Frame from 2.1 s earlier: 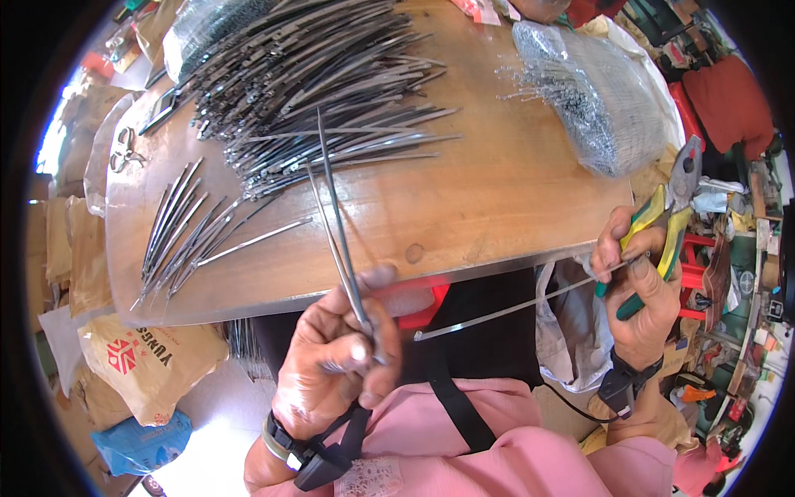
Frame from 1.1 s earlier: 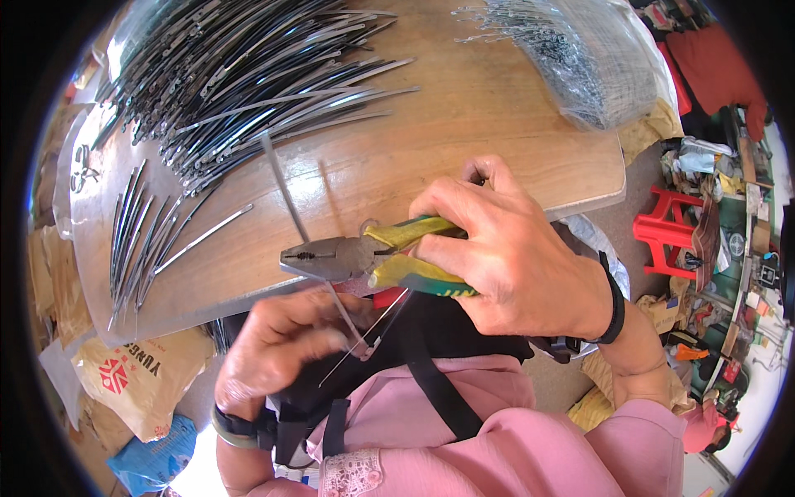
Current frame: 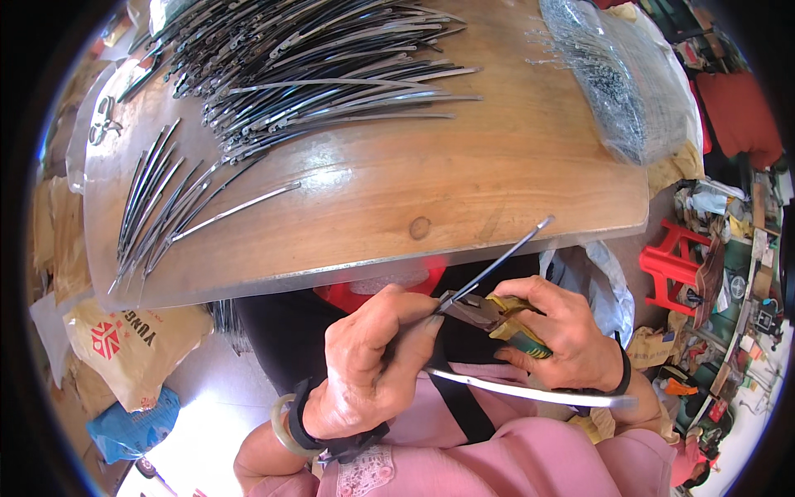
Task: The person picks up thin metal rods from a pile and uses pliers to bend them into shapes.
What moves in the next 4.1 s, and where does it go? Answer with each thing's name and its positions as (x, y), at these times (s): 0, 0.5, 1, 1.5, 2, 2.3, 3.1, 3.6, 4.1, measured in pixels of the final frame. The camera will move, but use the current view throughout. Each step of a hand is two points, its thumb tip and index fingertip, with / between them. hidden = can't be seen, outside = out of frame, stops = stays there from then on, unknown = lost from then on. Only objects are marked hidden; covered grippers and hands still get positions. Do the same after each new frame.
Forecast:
yellow and green pliers: (494, 318) (427, 274) (565, 50) (769, 239) (637, 216) (645, 220) (667, 231) (659, 225) (674, 220)
hinged pair of metal rods: (497, 386) (308, 264) hidden hidden hidden hidden hidden hidden hidden
hinged pair of metal rods: hidden hidden hidden hidden hidden (335, 127) (262, 219) (352, 199) (388, 232)
thin metal wire strip: hidden hidden hidden (700, 185) (523, 221) (518, 279) (523, 328) (515, 306) (523, 312)
left hand: (427, 321)/(436, 313) (279, 297)/(280, 299) (198, 215)/(189, 188) (266, 67)/(273, 39) (302, 130)/(312, 88) (249, 189)/(258, 162) (336, 330)/(331, 287) (390, 288)/(394, 271) (412, 344)/(426, 322)
right hand: (505, 354)/(502, 321) (470, 318)/(476, 272) (601, 88)/(603, 63) (710, 217)/(720, 206) (593, 251)/(596, 238) (618, 266)/(602, 257) (637, 293)/(618, 275) (620, 288)/(610, 267) (635, 286)/(623, 260)

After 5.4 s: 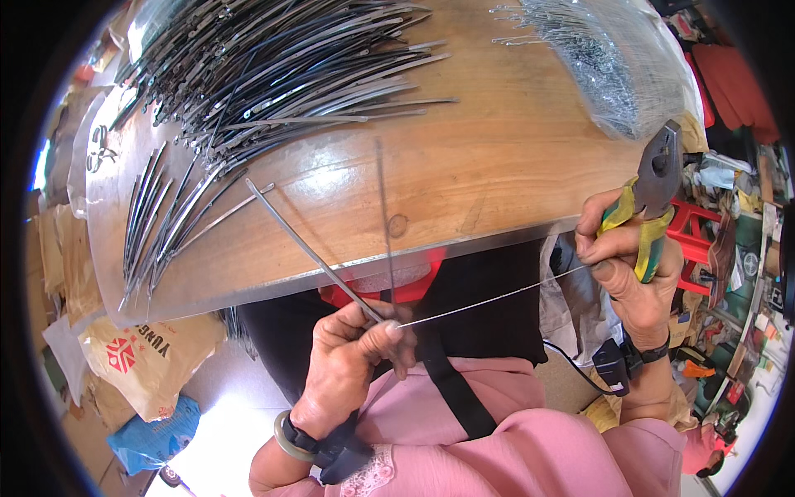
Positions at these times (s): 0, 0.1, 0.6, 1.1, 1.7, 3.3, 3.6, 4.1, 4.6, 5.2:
yellow and green pliers: (646, 201) (652, 202) (457, 269) (438, 263) (450, 314) (518, 129) (521, 127) (515, 128) (594, 89) (551, 15)
hinged pair of metal rods: (323, 263) (330, 268) (376, 234) (378, 234) (372, 248) hidden hidden hidden hidden hidden
thin metal wire strip: (492, 299) (496, 301) (439, 313) (431, 319) (426, 276) hidden hidden hidden hidden hidden
left hand: (397, 327)/(401, 315) (409, 340)/(408, 322) (416, 349)/(420, 340) (385, 350)/(406, 318) (403, 306)/(416, 308) (184, 267)/(174, 243) (151, 257)/(143, 247) (181, 276)/(175, 265) (226, 173)/(210, 142) (156, 236)/(158, 213)
right hand: (588, 275)/(588, 251) (590, 277)/(590, 252) (524, 290)/(510, 260) (506, 294)/(490, 268) (486, 303)/(488, 280) (514, 163)/(513, 174) (512, 166)/(513, 177) (508, 173)/(510, 181) (597, 140)/(566, 141) (580, 63)/(578, 37)

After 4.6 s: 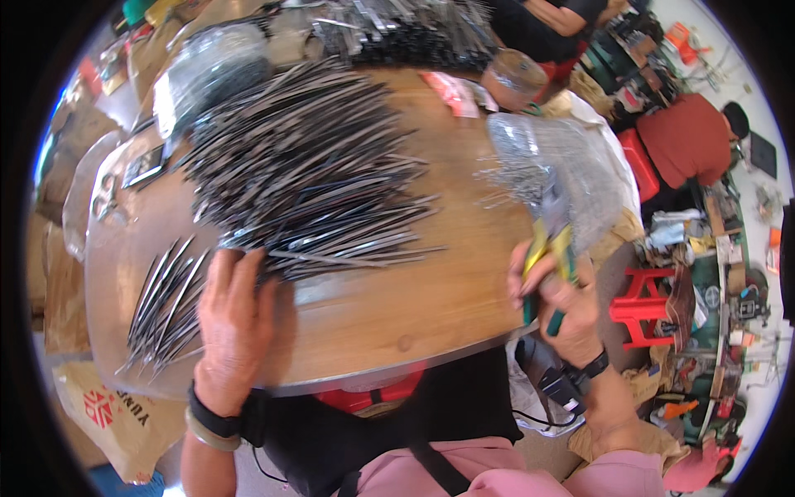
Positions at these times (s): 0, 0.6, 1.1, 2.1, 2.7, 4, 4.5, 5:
yellow and green pliers: (550, 246) (526, 182) (536, 188) (607, 269) (559, 289) (510, 279) (519, 274) (577, 273)
hinged pair of metal rods: hidden (277, 276) (295, 292) (332, 323) (349, 294) (329, 366) (318, 347) hidden
thin metal wire strip: hidden hidden hidden hidden (449, 373) (435, 353) (436, 355) (493, 350)
left hand: (267, 283)/(258, 254) (214, 329)/(222, 311) (252, 322)/(271, 293) (282, 378)/(294, 333) (388, 382)/(392, 367) (342, 299)/(346, 291) (305, 351)/(318, 320) (319, 331)/(325, 302)
right hand: (549, 282)/(530, 282) (542, 216)/(543, 199) (563, 217)/(574, 203) (618, 286)/(636, 270) (552, 323)/(543, 309) (493, 315)/(488, 308) (505, 309)/(495, 303) (568, 305)/(562, 295)

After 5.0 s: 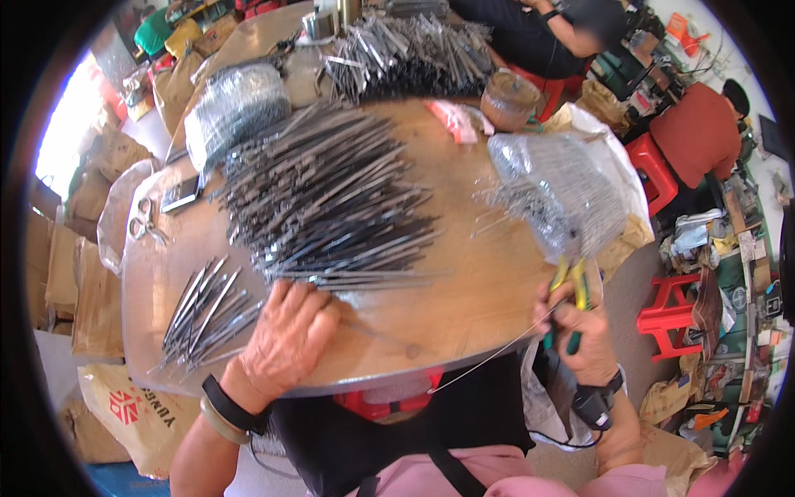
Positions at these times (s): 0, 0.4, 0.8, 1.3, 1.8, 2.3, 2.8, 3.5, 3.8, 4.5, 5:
yellow and green pliers: (569, 280) (566, 296) (546, 305) (571, 292) (598, 282) (495, 343) (444, 364) (498, 358) (473, 391) (446, 350) (525, 216)
hinged pair of metal rods: hidden (371, 254) (273, 218) (389, 318) (358, 357) (389, 348) (374, 363) (381, 368) (482, 445) (243, 379) hidden
thin metal wire strip: (489, 357) (491, 400) (468, 393) (485, 377) (496, 370) (466, 384) (427, 411) (422, 374) (434, 379) hidden hidden
left hand: (330, 337)/(335, 312) (332, 301)/(337, 289) (277, 257)/(293, 236) (357, 383)/(366, 375) (405, 393)/(405, 360) (434, 421)/(437, 413) (411, 424)/(424, 402) (413, 392)/(427, 389) (418, 401)/(423, 393) (232, 376)/(232, 368) (268, 296)/(268, 282)
right hand: (561, 311)/(555, 302) (556, 339)/(547, 331) (536, 346)/(530, 339) (553, 334)/(549, 329) (580, 330)/(573, 316) (507, 370)/(508, 350) (492, 378)/(477, 360) (490, 382)/(497, 368) (485, 421)/(479, 395) (444, 392)/(448, 368) (513, 247)/(514, 233)

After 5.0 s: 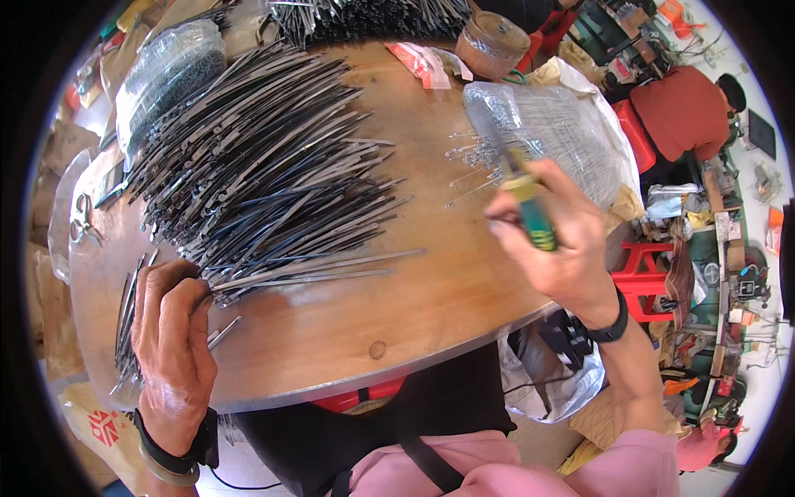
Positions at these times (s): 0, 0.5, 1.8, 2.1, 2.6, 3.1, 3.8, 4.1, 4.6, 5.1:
yellow and green pliers: (520, 186) (541, 188) (530, 332) (536, 317) (469, 342) (455, 357) (425, 405) (441, 397) (451, 401) (412, 391)
hinged pair of metal rods: (286, 273) (315, 304) (364, 332) (363, 339) (377, 343) (394, 342) (411, 364) (386, 366) (455, 427) (418, 396)
thin metal wire strip: hidden hidden (433, 392) (438, 379) (425, 386) (428, 398) (410, 442) (418, 381) (407, 387) (365, 367)
left hand: (199, 305)/(195, 288) (281, 380)/(280, 372) (394, 421)/(393, 417) (388, 418)/(385, 416) (393, 424)/(389, 423) (403, 429)/(399, 427) (415, 418)/(426, 401) (406, 409)/(413, 408) (397, 413)/(399, 412) (359, 397)/(355, 401)
right hand: (503, 225)/(505, 206) (553, 218)/(567, 197) (506, 359)/(505, 346) (515, 350)/(511, 336) (489, 360)/(490, 345) (494, 373)/(493, 355) (477, 403)/(461, 393) (469, 392)/(472, 374) (469, 423)/(458, 403) (434, 420)/(433, 395)

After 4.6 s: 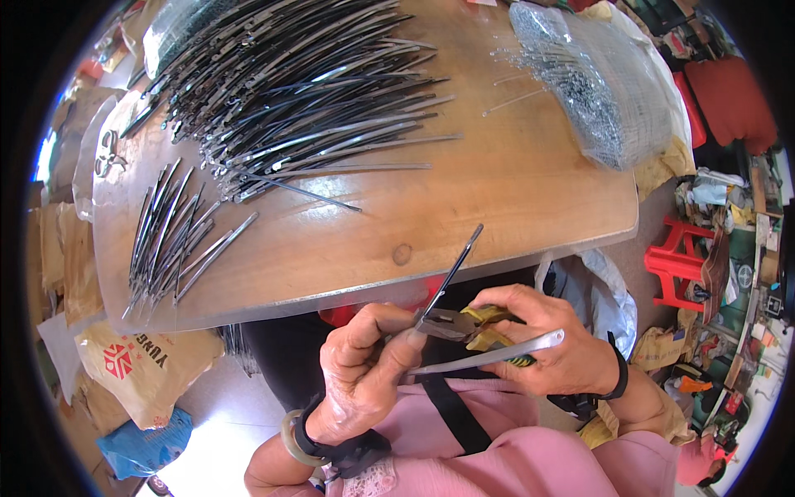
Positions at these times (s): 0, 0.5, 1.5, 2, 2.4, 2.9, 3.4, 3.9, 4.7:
yellow and green pliers: (478, 332) (436, 313) (568, 160) (520, 115) (704, 164) (651, 227) (654, 222) (453, 270) (450, 312)
hinged pair of metal rods: (478, 359) (442, 313) (205, 296) (177, 233) hidden hidden hidden hidden hidden
thin metal wire strip: (431, 306) (386, 275) hidden hidden hidden hidden hidden hidden hidden
hinged pair of metal rods: hidden hidden hidden hidden hidden (463, 268) (356, 246) (420, 255) (449, 263)
thin metal wire strip: hidden hidden hidden hidden hidden (526, 220) (512, 312) (448, 317) hidden
left hand: (415, 333)/(418, 332) (373, 306)/(369, 312) (247, 289)/(251, 292) (193, 249)/(182, 221) (234, 150)/(230, 139) (360, 339)/(357, 320) (420, 347)/(416, 334) (424, 356)/(422, 351) (436, 314)/(447, 321)
right hand: (494, 360)/(486, 335) (456, 350)/(459, 319) (548, 207)/(547, 192) (548, 138)/(546, 114) (642, 166)/(647, 141) (614, 257)/(617, 242) (597, 288)/(597, 263) (508, 295)/(499, 272) (507, 321)/(500, 290)

